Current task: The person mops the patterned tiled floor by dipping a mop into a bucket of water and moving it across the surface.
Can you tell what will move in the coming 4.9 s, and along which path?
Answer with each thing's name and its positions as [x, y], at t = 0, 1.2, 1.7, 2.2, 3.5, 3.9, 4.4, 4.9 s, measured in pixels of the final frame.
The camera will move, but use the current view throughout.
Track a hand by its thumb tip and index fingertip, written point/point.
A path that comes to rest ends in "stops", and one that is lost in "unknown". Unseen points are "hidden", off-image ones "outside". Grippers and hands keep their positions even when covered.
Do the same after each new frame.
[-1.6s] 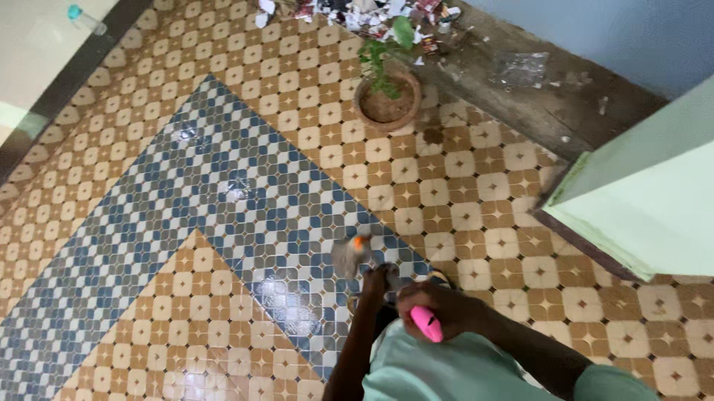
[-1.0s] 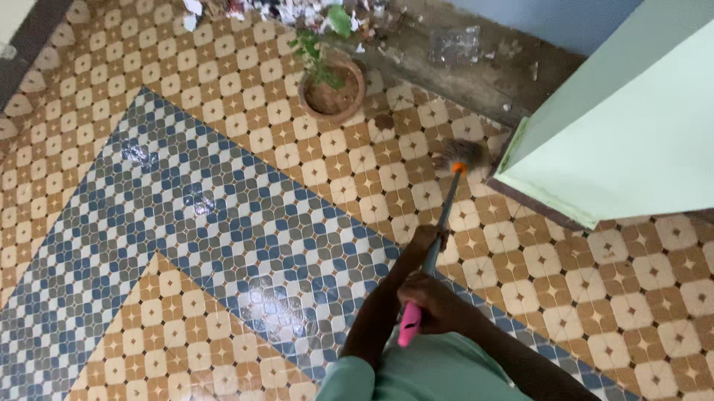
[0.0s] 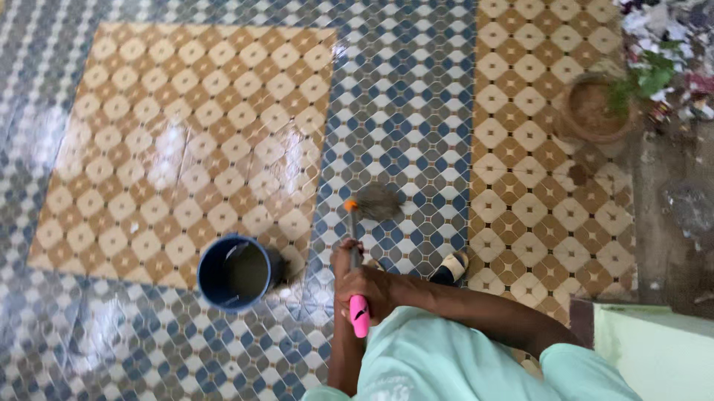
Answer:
string mop with grey pole and pink grip: [355, 252] [526, 332] outside [530, 366] outside outside outside outside
left hand: [353, 242]/[357, 245] [501, 327]/[513, 323] [568, 389]/[567, 385] [519, 350]/[517, 355] [430, 356]/[433, 363] outside outside [531, 340]/[539, 356]
right hand: [347, 315]/[360, 307] outside outside outside outside outside outside outside

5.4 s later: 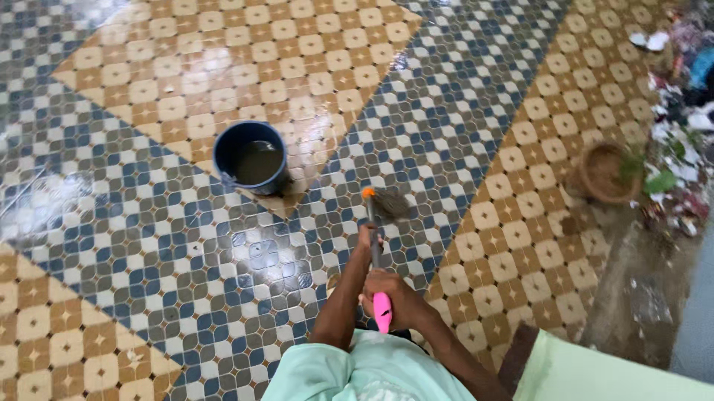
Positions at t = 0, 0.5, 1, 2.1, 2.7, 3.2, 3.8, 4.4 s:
string mop with grey pole and pink grip: [375, 245] [330, 258] [406, 290] [483, 357] [351, 312] [318, 307] [456, 395] outside
left hand: [374, 220]/[380, 227] [333, 241]/[336, 244] [409, 274]/[408, 280] [490, 345]/[487, 353] [366, 289]/[366, 296] [337, 290]/[337, 299] [460, 380]/[451, 385] [453, 378]/[448, 384]
right hand: [362, 302]/[378, 302] [347, 317]/[363, 315] [448, 349]/[463, 355] [473, 398]/outside [330, 371]/[346, 374] [346, 375]/[357, 384] outside outside

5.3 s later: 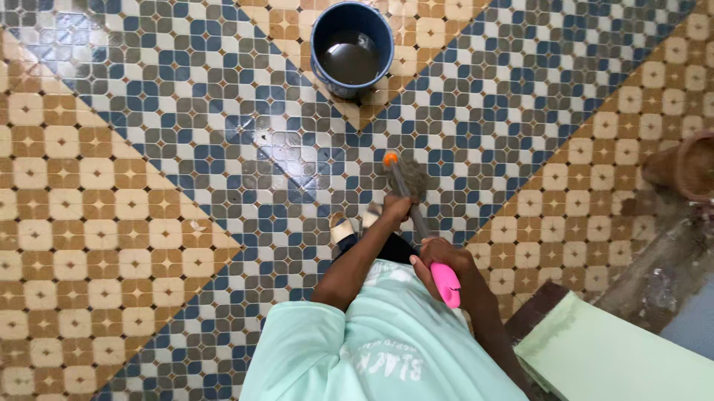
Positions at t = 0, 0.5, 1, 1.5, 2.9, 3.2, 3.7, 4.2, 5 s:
string mop with grey pole and pink grip: [413, 212] [419, 152] [451, 125] [473, 41] outside outside outside outside outside
left hand: [418, 199]/[413, 203] [413, 159]/[407, 165] [435, 144]/[433, 152] [469, 78]/[467, 85] [558, 11]/[552, 18] outside outside outside outside
right hand: [413, 259]/[428, 267] [442, 162]/[457, 170] [507, 110]/[511, 119] outside outside outside outside outside outside

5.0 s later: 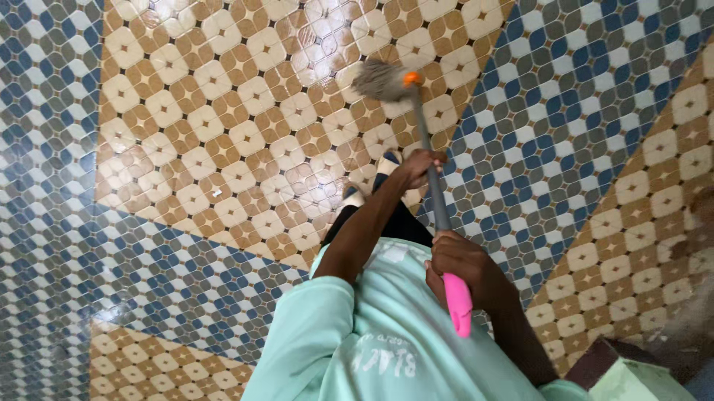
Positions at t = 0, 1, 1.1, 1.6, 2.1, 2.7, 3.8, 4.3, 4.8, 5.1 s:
string mop with grey pole and pink grip: [433, 178] [267, 111] [234, 111] [202, 110] [316, 132] [391, 174] [105, 146] [147, 160] [240, 224] [263, 254]
left hand: [441, 157]/[448, 159] [299, 99]/[300, 100] [267, 101]/[267, 101] [242, 105]/[242, 107] [348, 118]/[355, 119] [427, 160]/[420, 163] [169, 128]/[169, 131] [204, 138]/[201, 138] [300, 195]/[298, 196] [322, 234]/[317, 234]
right hand: [425, 263]/[445, 275] [215, 193]/[223, 185] [195, 197]/[199, 186] [184, 165]/[191, 157] [297, 199]/[299, 199] [329, 238]/[336, 251] [63, 235]/[55, 224] [103, 232]/[106, 235] [167, 311]/[165, 325] [169, 326]/[163, 340]

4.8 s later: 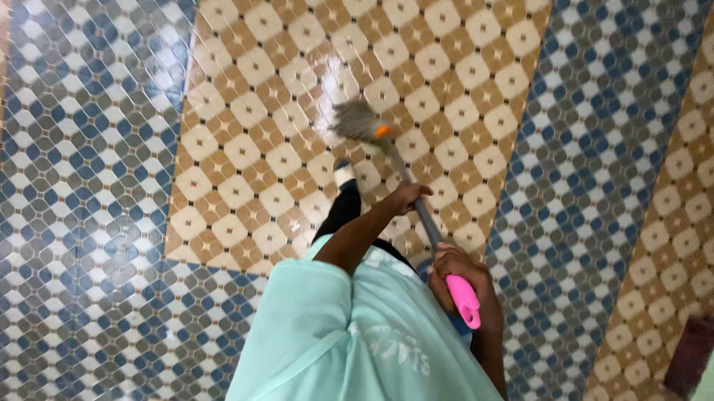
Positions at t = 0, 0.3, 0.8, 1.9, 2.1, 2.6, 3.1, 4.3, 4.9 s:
string mop with grey pole and pink grip: [419, 206] [443, 235] [331, 198] [193, 216] [235, 222] [342, 266] [337, 281] [94, 307] [191, 323]
left hand: [434, 189]/[430, 191] [459, 226]/[453, 226] [364, 179]/[361, 184] [223, 205]/[220, 209] [257, 206]/[255, 210] [354, 240]/[351, 240] [359, 255]/[355, 259] [148, 270]/[146, 275] [233, 277]/[235, 276]
right hand: [432, 269]/[443, 279] [428, 289]/[436, 300] [274, 248]/[282, 250] [177, 270]/[184, 270] [224, 282]/[231, 285] [318, 358]/[329, 371] [273, 368]/[285, 374] outside outside

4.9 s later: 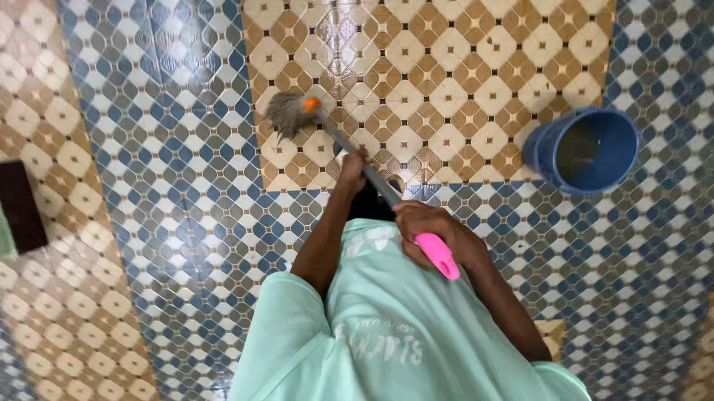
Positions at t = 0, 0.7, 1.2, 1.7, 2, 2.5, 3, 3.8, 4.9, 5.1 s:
string mop with grey pole and pink grip: [366, 170] [422, 214] [285, 211] [212, 258] [240, 260] [389, 262] [469, 282] [301, 324] [362, 338] [413, 337]
left hand: [367, 149]/[369, 149] [425, 183]/[425, 187] [301, 182]/[304, 187] [223, 229]/[227, 230] [251, 228]/[250, 232] [392, 225]/[394, 227] [479, 244]/[474, 244] [306, 271]/[306, 272] [368, 291]/[369, 292] [416, 286]/[413, 287]
right hand: [404, 246]/[415, 242] [407, 293]/[423, 297] [265, 322]/[261, 310] [220, 346]/[226, 334] [248, 337]/[259, 328] [403, 359]/[418, 366] [449, 365]/[466, 378] outside outside outside

